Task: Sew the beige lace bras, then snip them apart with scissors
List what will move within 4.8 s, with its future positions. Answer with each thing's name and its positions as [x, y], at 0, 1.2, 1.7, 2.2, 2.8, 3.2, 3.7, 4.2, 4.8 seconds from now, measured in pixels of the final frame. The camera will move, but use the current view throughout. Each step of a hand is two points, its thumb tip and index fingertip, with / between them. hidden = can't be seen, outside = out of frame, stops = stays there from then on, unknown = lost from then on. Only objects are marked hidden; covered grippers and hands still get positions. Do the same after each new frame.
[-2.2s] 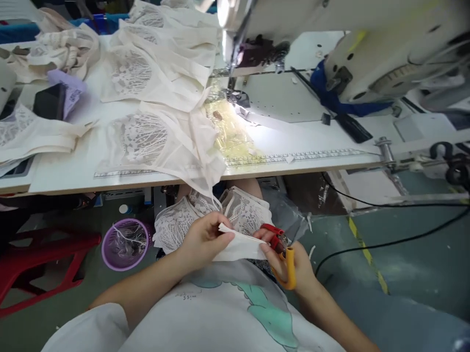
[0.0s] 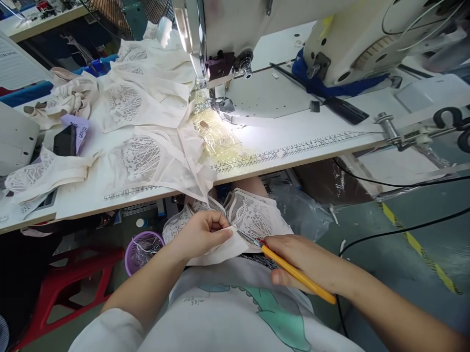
scissors with orange and red handles: [273, 254] [278, 247] [256, 256] [267, 257] [266, 261] [266, 262] [265, 264] [271, 253] [257, 245]
left hand: [236, 235]/[226, 235] [236, 233]/[225, 234] [230, 236]/[223, 234] [226, 243]/[221, 244] [226, 241]/[218, 242] [231, 244]/[218, 243] [232, 247]/[220, 246] [232, 246]/[220, 245] [223, 240]/[212, 238]
right hand: [261, 276]/[281, 265] [253, 253]/[265, 248] [241, 250]/[258, 255] [257, 271]/[276, 258] [255, 278]/[276, 268] [256, 280]/[276, 272] [257, 270]/[275, 275] [257, 257]/[282, 265] [232, 245]/[242, 245]

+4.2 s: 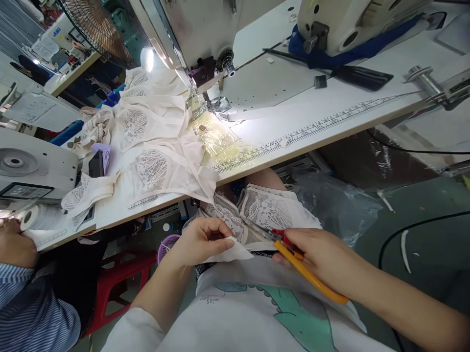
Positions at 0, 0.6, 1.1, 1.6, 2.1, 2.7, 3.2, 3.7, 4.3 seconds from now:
scissors with orange and red handles: [286, 249] [263, 242] [285, 243] [289, 238] [296, 242] [297, 241] [274, 237] [278, 222] [300, 240]
beige lace bra: [239, 237] [232, 238] [228, 244] [231, 238] [235, 238] [235, 237] [234, 239] [237, 241] [244, 238]
left hand: [238, 244]/[229, 244] [226, 239]/[219, 238] [236, 233]/[223, 228] [234, 223]/[224, 223] [240, 225]/[228, 223] [241, 222]/[228, 222] [241, 227]/[230, 225] [244, 235]/[245, 224] [262, 240]/[262, 240]
right hand: [271, 254]/[300, 262] [237, 243]/[249, 243] [270, 264]/[294, 247] [276, 260]/[301, 245] [282, 264]/[312, 251] [281, 257]/[319, 252] [249, 237]/[262, 236] [248, 236]/[263, 231] [282, 256]/[310, 247]

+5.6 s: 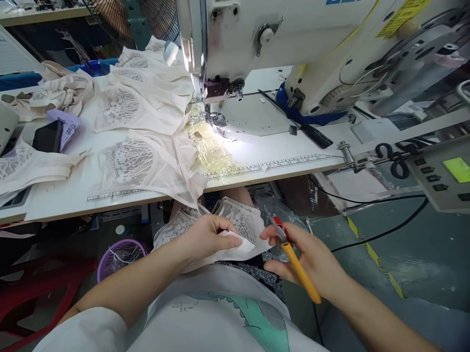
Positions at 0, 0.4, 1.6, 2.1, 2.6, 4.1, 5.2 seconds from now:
scissors with orange and red handles: [288, 248] [309, 218] [238, 192] [213, 175] [248, 267] [241, 228] [250, 233]
beige lace bra: [231, 241] [232, 234] [202, 251] [202, 251] [202, 251] hidden hidden
beige lace bra: [151, 168] [151, 168] [158, 167] [144, 179] [189, 257] [202, 262] [220, 251]
beige lace bra: [141, 110] [141, 110] [141, 110] [125, 116] [143, 172] [152, 171] [152, 171]
beige lace bra: [148, 76] [148, 76] hidden hidden [128, 115] [142, 115] [142, 115]
left hand: [245, 243]/[240, 245] [234, 261]/[227, 221] [101, 147]/[109, 142] [101, 170]/[104, 168] unknown
right hand: [262, 263]/[273, 249] [269, 220]/[276, 222] [232, 204]/[236, 194] [199, 187]/[203, 187] [231, 272]/[245, 272] [234, 253]/[238, 243] [239, 242]/[242, 235]

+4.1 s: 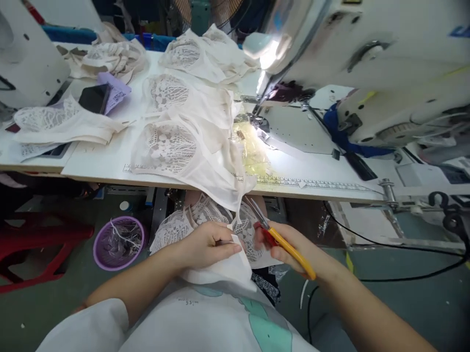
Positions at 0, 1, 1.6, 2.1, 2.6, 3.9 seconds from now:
scissors with orange and red handles: [275, 236] [275, 243] [288, 259] [279, 259] [281, 261] [280, 265]
beige lace bra: [224, 258] [250, 251] [243, 249] [238, 252] [235, 253] [261, 241]
left hand: [240, 249]/[225, 256] [252, 249]/[258, 251] [255, 247]/[250, 234] [249, 246]/[234, 249] [245, 247]/[231, 252] [263, 257]/[257, 258]
right hand: [269, 258]/[265, 249] [263, 248]/[267, 243] [266, 255]/[270, 253] [259, 264]/[263, 256] [259, 260]/[264, 259] [264, 264]/[277, 265]

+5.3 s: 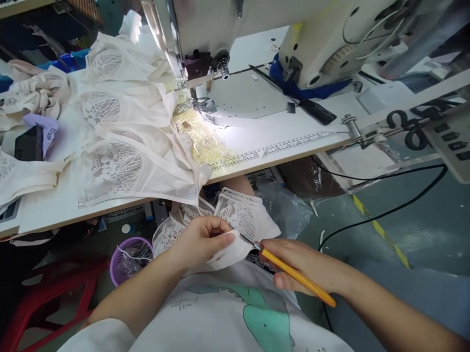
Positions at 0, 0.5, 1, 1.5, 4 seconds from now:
scissors with orange and red handles: [270, 256] [270, 255] [278, 241] [254, 247] [256, 271]
beige lace bra: [229, 241] [221, 244] [221, 245] [217, 248] [194, 226]
beige lace bra: [140, 170] [140, 170] [140, 170] [140, 170] [180, 268]
left hand: [243, 236]/[228, 241] [238, 237]/[223, 241] [237, 238]/[226, 242] [234, 237]/[230, 245] [134, 264]/[153, 259]
right hand: [275, 283]/[279, 268] [266, 281]/[287, 266] [261, 257]/[279, 257] [233, 252]/[253, 251] [242, 278]/[249, 272]

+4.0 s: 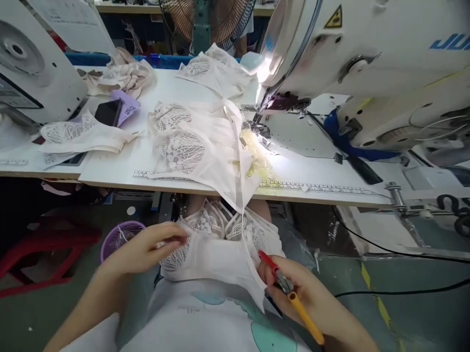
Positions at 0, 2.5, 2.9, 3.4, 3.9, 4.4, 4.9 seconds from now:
scissors with orange and red handles: [288, 290] [288, 252] [309, 260] [305, 258] [304, 262] [305, 271] [285, 274]
beige lace bra: [213, 260] [261, 261] [256, 258] [252, 259] [255, 261] [252, 263] [259, 259]
right hand: [270, 292]/[280, 289] [276, 263]/[283, 258] [286, 259]/[283, 254] [279, 259]/[279, 246] [279, 260]/[277, 251] [279, 258]/[280, 266] [263, 260]/[276, 270]

